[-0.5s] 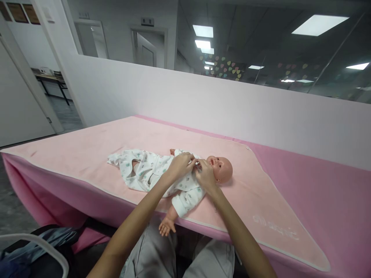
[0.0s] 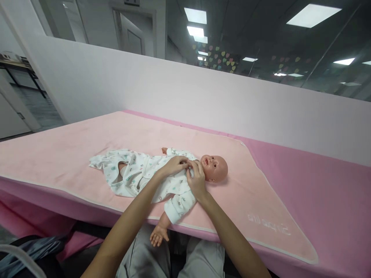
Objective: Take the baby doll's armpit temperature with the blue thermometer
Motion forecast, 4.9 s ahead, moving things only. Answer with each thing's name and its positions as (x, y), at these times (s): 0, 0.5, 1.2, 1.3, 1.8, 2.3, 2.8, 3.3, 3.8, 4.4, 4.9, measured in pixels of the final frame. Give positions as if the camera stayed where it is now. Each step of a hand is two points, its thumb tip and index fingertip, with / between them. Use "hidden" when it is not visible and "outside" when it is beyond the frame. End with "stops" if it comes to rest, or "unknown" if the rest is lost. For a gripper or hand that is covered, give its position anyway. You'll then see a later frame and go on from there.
left hand: (188, 164)/(189, 167) (189, 163)/(190, 166) (191, 163)/(193, 167) (190, 163)/(191, 166) (177, 174)/(179, 173) (179, 171)/(177, 172) (179, 174)/(179, 171) (178, 171)/(179, 169) (166, 174)/(169, 175) (158, 176)/(160, 174) (161, 177)/(161, 175)
right hand: (191, 168)/(187, 161) (192, 169)/(188, 160) (192, 167)/(191, 160) (192, 167)/(191, 160) (194, 171)/(191, 164) (193, 171)/(189, 164) (193, 173)/(189, 167) (193, 176)/(188, 169) (197, 173)/(195, 166) (196, 172)/(193, 165) (195, 172)/(190, 167)

